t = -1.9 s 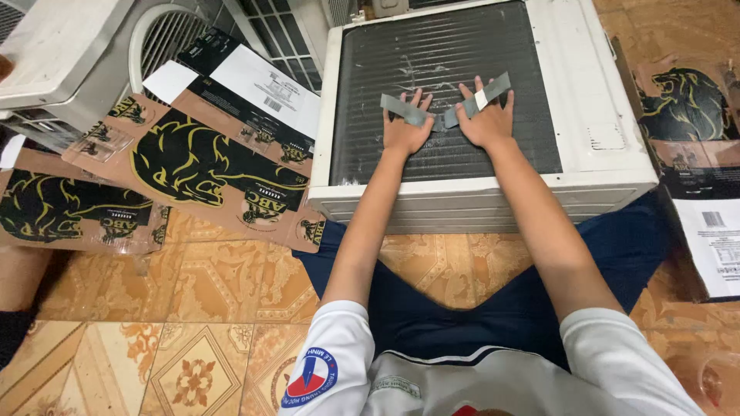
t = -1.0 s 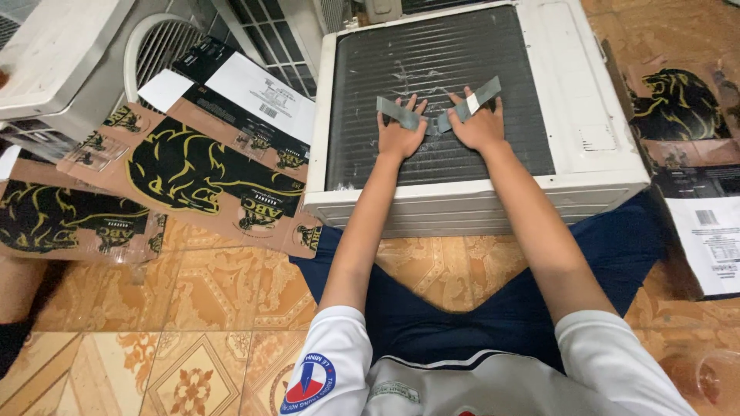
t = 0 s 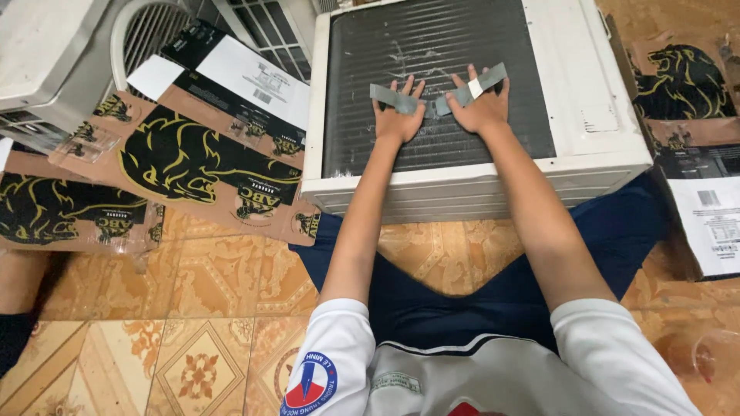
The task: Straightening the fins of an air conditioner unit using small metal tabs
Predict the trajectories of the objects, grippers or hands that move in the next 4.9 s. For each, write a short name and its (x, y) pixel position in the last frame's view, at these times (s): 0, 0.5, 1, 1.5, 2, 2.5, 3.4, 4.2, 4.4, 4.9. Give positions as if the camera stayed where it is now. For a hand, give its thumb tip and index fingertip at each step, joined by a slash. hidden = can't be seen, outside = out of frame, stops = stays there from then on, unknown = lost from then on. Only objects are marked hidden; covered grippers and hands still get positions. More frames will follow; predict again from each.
plain gray metal tab: (393, 98) (395, 97) (395, 95) (395, 92) (404, 92) (405, 94) (414, 92) stops
left hand: (423, 106)/(421, 82) (424, 105)/(421, 82) (423, 103)/(419, 81) (423, 101)/(419, 78) (427, 99)/(416, 99) (420, 95)/(415, 105) (432, 91)/(419, 111) stops
right hand: (448, 97)/(456, 75) (451, 96)/(457, 76) (450, 94)/(458, 74) (449, 93)/(455, 74) (460, 82)/(454, 84) (462, 76)/(459, 76) (453, 87)/(456, 81) stops

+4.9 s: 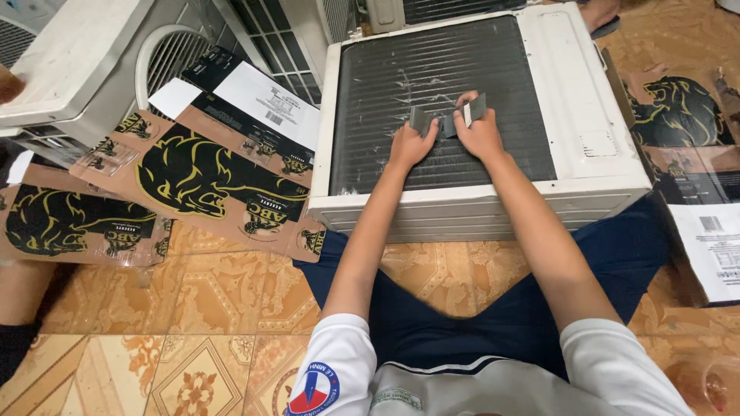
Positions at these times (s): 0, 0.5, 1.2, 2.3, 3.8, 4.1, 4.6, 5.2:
gray metal tab with white band: (468, 113) (468, 113) (468, 113) (465, 113) (413, 279) (359, 192) (471, 100) (461, 115)
left hand: (435, 117)/(426, 139) (435, 117)/(423, 140) (436, 116)/(427, 137) (437, 118)/(427, 138) (425, 113)/(417, 130) (433, 123)/(420, 136) (429, 135)/(422, 131) (429, 123)/(421, 135)
right hand: (457, 114)/(457, 106) (457, 113)/(456, 107) (456, 113)/(455, 107) (454, 114)/(453, 107) (361, 316)/(337, 299) (398, 181)/(402, 180) (457, 98)/(456, 88) (453, 116)/(454, 110)

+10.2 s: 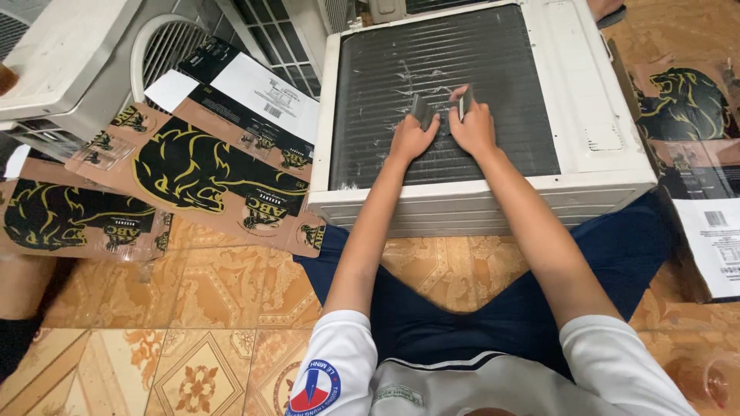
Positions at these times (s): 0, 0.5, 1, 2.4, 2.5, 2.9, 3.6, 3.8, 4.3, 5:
gray metal tab with white band: (462, 106) (467, 104) (466, 104) (464, 104) (465, 104) (469, 103) (477, 100) (471, 103) stops
right hand: (452, 109)/(451, 100) (456, 108)/(454, 99) (455, 108)/(451, 101) (454, 109)/(448, 104) (454, 108)/(449, 103) (456, 110)/(452, 105) (467, 104)/(463, 100) (464, 106)/(458, 102) stops

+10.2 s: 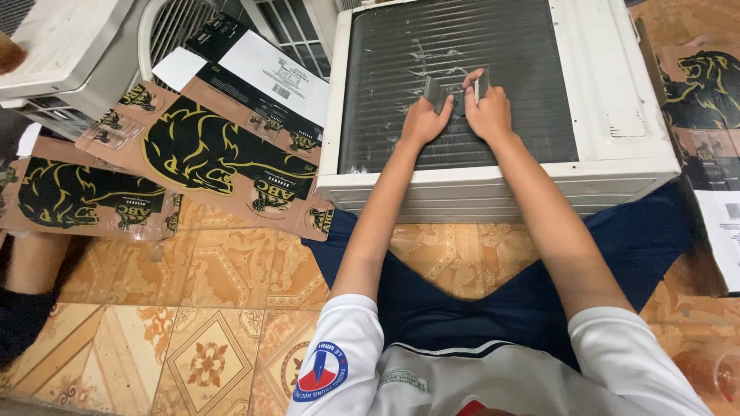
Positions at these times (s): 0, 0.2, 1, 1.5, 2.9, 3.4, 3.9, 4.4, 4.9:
left hand: (449, 101)/(441, 103) (449, 102)/(441, 102) (449, 102)/(443, 104) (451, 95)/(437, 116) stops

